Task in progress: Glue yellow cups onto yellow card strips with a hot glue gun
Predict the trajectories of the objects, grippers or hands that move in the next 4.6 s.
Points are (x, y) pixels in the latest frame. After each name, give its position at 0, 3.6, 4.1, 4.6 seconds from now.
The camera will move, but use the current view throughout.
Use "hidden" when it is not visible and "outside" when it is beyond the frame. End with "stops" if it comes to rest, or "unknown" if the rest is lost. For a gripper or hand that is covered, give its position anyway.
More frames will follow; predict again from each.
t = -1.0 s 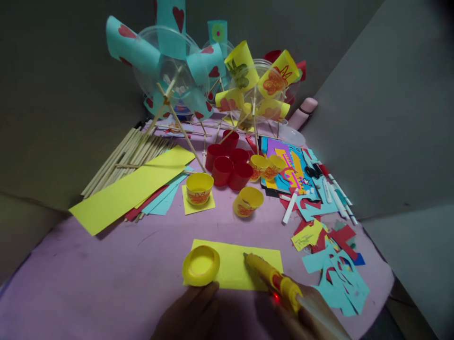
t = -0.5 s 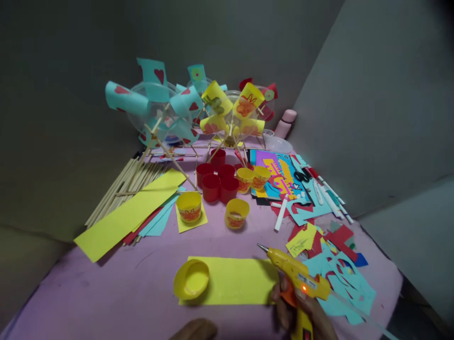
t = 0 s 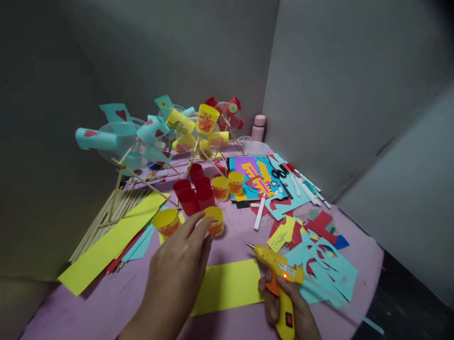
yellow cup: (214, 221) hidden hidden (212, 282)

